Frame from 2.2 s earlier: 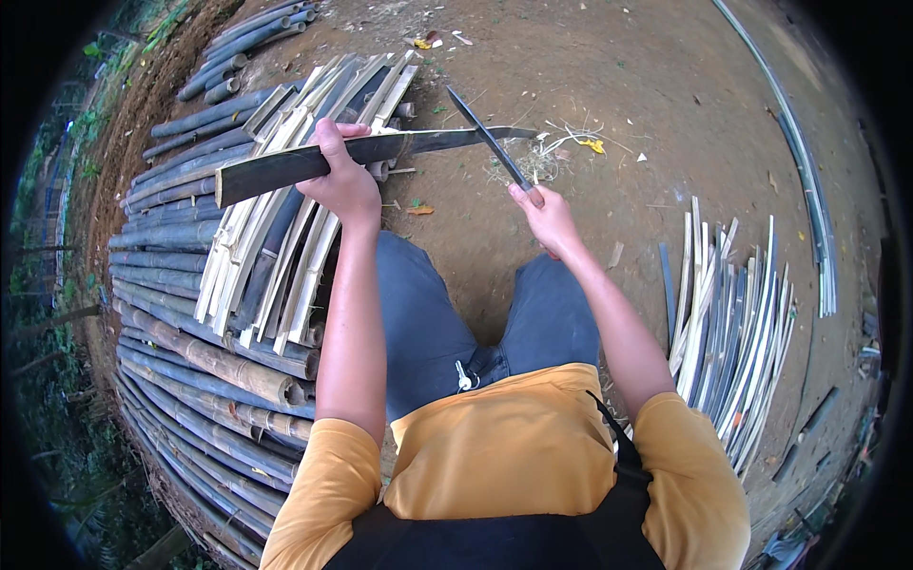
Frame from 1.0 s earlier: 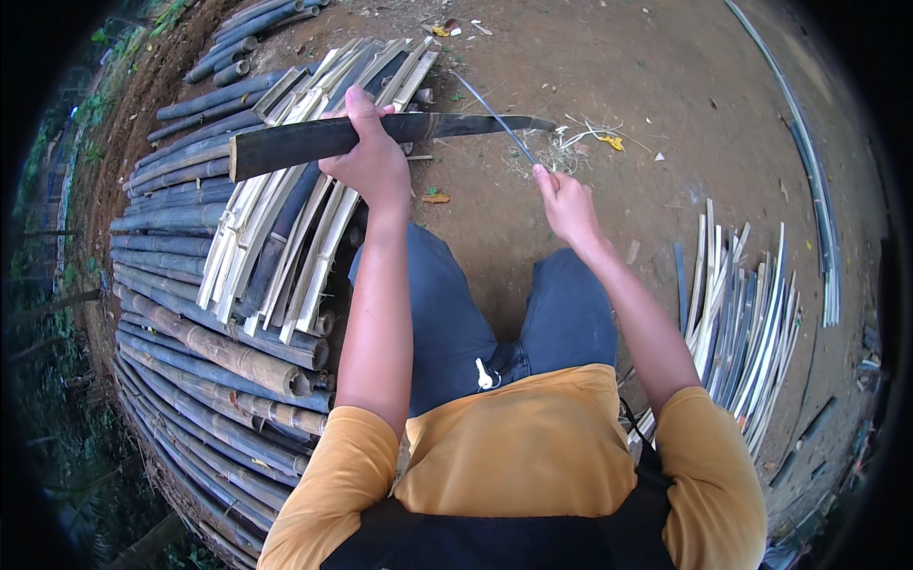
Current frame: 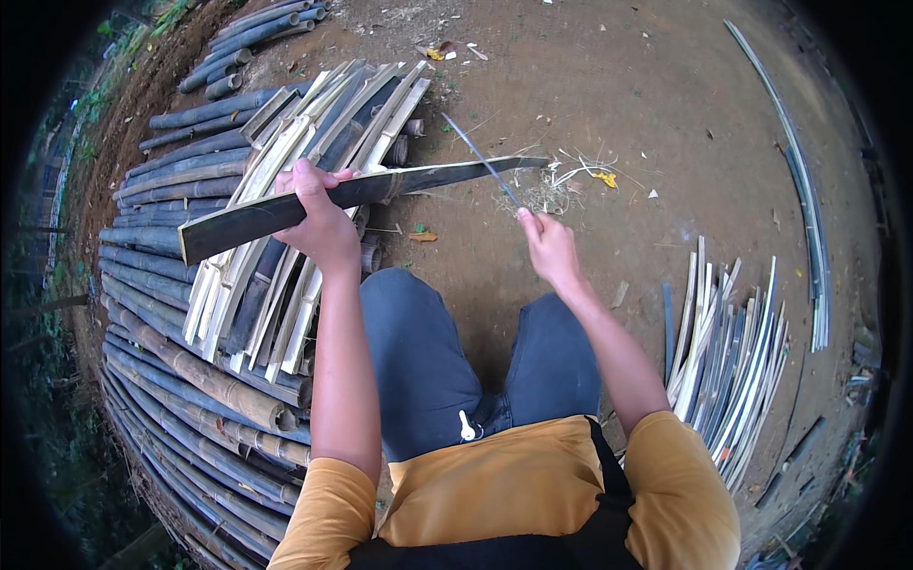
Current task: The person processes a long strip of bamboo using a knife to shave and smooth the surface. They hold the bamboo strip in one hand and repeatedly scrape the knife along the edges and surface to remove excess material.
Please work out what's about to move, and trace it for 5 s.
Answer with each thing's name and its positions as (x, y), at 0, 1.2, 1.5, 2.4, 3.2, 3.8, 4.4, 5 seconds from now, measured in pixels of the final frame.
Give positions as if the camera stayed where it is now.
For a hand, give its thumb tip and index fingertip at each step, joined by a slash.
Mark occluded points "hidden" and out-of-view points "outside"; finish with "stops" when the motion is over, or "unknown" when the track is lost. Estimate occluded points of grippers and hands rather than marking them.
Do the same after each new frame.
long split bamboo strip: (385, 185) (379, 185) (370, 192) (366, 199) (362, 183) (381, 181) (393, 182) (394, 185)
long dark-bladed knife: (486, 165) (500, 163) (513, 170) (499, 168) (543, 178) (488, 178) (498, 175) (485, 180)
left hand: (298, 165)/(325, 186) (262, 185)/(280, 192) (260, 189)/(278, 199) (246, 212)/(266, 217) (235, 189)/(254, 193) (253, 195)/(289, 189) (267, 192)/(304, 183) (264, 198)/(300, 188)
right hand: (524, 211)/(535, 236) (531, 194)/(537, 214) (547, 203)/(550, 226) (515, 199)/(518, 220) (546, 202)/(543, 220) (527, 213)/(538, 232) (530, 212)/(537, 234) (529, 210)/(538, 222)

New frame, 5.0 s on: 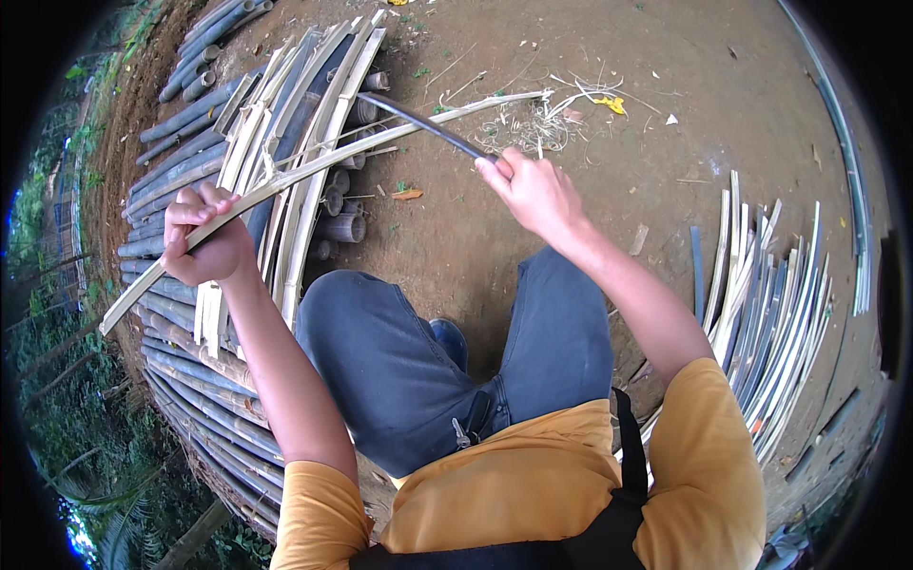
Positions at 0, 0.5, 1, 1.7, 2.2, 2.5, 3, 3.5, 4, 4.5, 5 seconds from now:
long split bamboo strip: (300, 174) (299, 173) (277, 146) (310, 228) (312, 238) (299, 226) (300, 218) (300, 225) (299, 201) (299, 183) (305, 180)
long dark-bladed knife: (435, 130) (529, 110) (505, 114) (486, 160) (434, 159) (368, 193) (379, 152) (413, 150) (480, 126) (492, 106) (475, 119)
left hand: (173, 238)/(199, 217) (177, 244)/(207, 214) (125, 216)/(186, 186) (217, 244)/(227, 260) (217, 263)/(234, 271) (208, 254)/(222, 258) (204, 243)/(219, 253) (208, 252)/(219, 259) (191, 241)/(209, 246) (180, 234)/(199, 239) (176, 234)/(198, 243)
right hand: (493, 156)/(514, 167) (551, 133)/(566, 160) (547, 161)/(565, 192) (518, 207)/(536, 230) (487, 226)/(503, 253) (426, 250)/(457, 263) (428, 212)/(454, 235) (451, 201)/(476, 216) (504, 166)/(518, 186) (514, 138)/(530, 154) (515, 161)/(530, 177)

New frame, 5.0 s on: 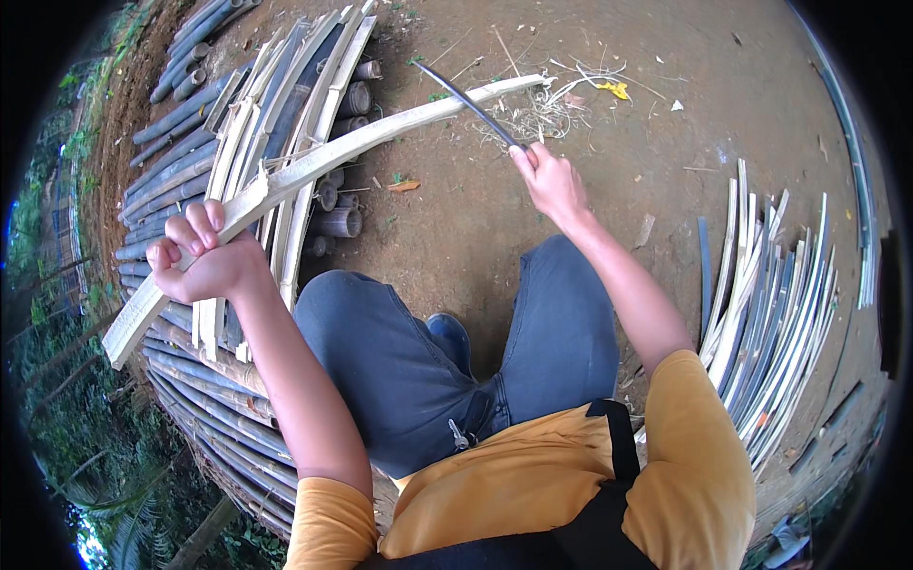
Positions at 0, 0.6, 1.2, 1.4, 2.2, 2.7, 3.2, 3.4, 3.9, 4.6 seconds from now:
long split bamboo strip: (290, 180) (288, 187) (281, 206) (287, 217) (289, 216) (286, 207) (280, 194) (289, 199) (290, 187) (294, 182)
long dark-bladed knife: (472, 107) (470, 104) (412, 146) (437, 128) (370, 160) (407, 139) (393, 130) (442, 112) (443, 118) (444, 110)
left hand: (157, 246)/(180, 254) (164, 246)/(183, 258) (180, 254)/(195, 262) (192, 255)/(206, 261) (189, 253)/(198, 255) (181, 252)/(195, 259) (178, 246)/(190, 256) (181, 249)/(196, 256) (168, 248)/(189, 261) (172, 239)/(189, 256)
right hand: (516, 151)/(532, 167) (514, 133)/(529, 150) (478, 201)/(507, 222) (499, 185)/(526, 206) (445, 212)/(481, 226) (465, 195)/(489, 213) (449, 174)/(481, 194) (481, 151)/(504, 169) (490, 166)/(506, 187) (475, 155)/(496, 172)

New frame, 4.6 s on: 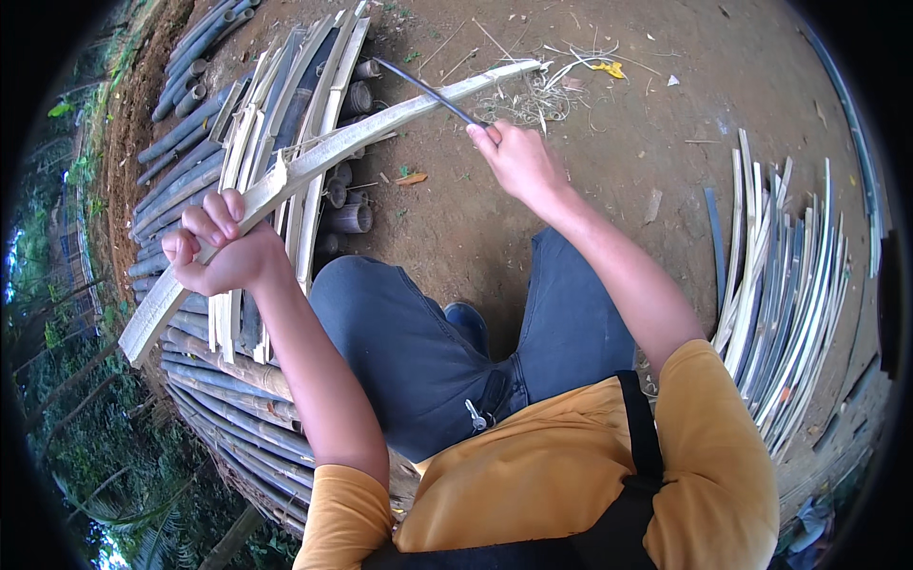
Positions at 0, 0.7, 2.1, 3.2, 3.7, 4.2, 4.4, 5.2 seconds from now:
long split bamboo strip: (297, 174) (302, 168) (294, 160) (298, 161) (304, 172) (306, 173) (308, 167) (309, 158)
long dark-bladed knife: (437, 97) (497, 79) (480, 89) (457, 95) (489, 81) (491, 88) (500, 72) (548, 70)
right hand: (471, 136)/(495, 152) (504, 113)/(522, 134) (514, 125)/(532, 139) (503, 117)/(522, 127) (519, 104)/(534, 121) (524, 104)/(540, 120) (519, 100)/(535, 114) (562, 89)/(575, 104)

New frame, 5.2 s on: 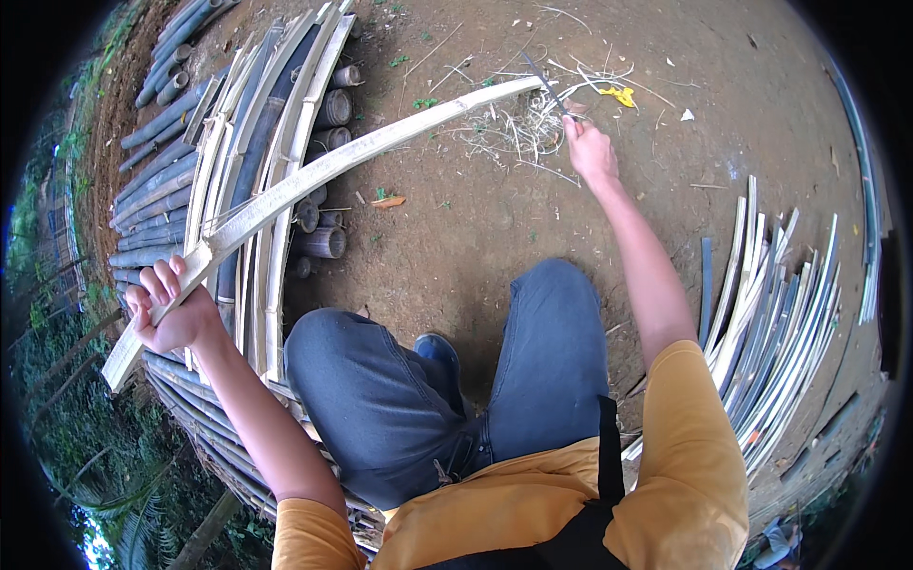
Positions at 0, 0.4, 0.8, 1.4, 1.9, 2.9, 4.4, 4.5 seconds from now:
long split bamboo strip: (271, 204) (271, 210) (228, 241) (226, 250) (232, 234) (239, 220) stops
long dark-bladed knife: (552, 94) (536, 94) (568, 119) (548, 119) stops
left hand: (143, 306)/(150, 306) (153, 313)/(157, 311) (140, 311)/(150, 308) (125, 325)/(134, 324) (122, 320)/(130, 313) (123, 310)/(130, 308) (131, 300)/(136, 298) (132, 299)/(138, 299)
right hand: (566, 119)/(577, 135) (559, 130)/(572, 143) (575, 143)/(584, 159) (552, 148)/(562, 163) (559, 143)/(570, 155) (555, 150)/(564, 162) (554, 152)/(563, 166) (553, 156)/(563, 171)

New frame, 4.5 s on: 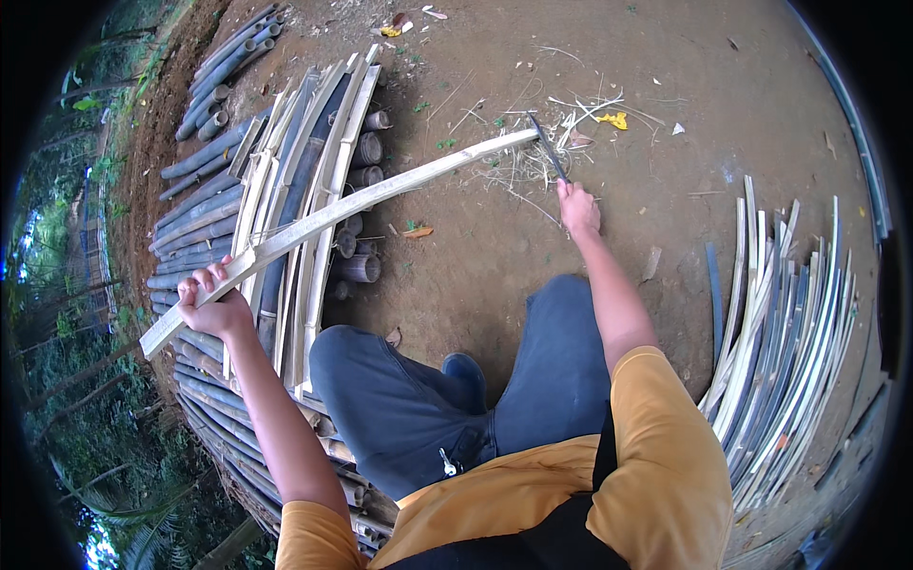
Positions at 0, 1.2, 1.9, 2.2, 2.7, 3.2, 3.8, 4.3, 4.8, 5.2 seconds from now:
long split bamboo strip: (294, 235) (266, 268) (289, 314) (286, 310) (296, 304) (291, 308) (299, 293) (296, 284) (287, 268) (290, 253)
long dark-bladed knife: (551, 151) (656, 189) (331, 269) (350, 240) (345, 228) (359, 241) (433, 188) (450, 173) (602, 187) (641, 250)
left hand: (189, 289)/(195, 290) (184, 273)/(197, 275) (215, 315)/(230, 309) (200, 313)/(223, 304) (203, 317)/(227, 310) (203, 319)/(227, 308) (204, 311)/(226, 298) (201, 310)/(220, 300) (183, 291)/(206, 283) (173, 285)/(201, 278)
right hand: (561, 185)/(572, 198) (660, 230)/(649, 257) (407, 335)/(442, 346) (429, 292)/(453, 311) (400, 275)/(439, 274) (421, 286)/(459, 286) (475, 237)/(498, 245) (490, 211)/(507, 227) (605, 222)/(621, 230) (639, 283)/(655, 279)

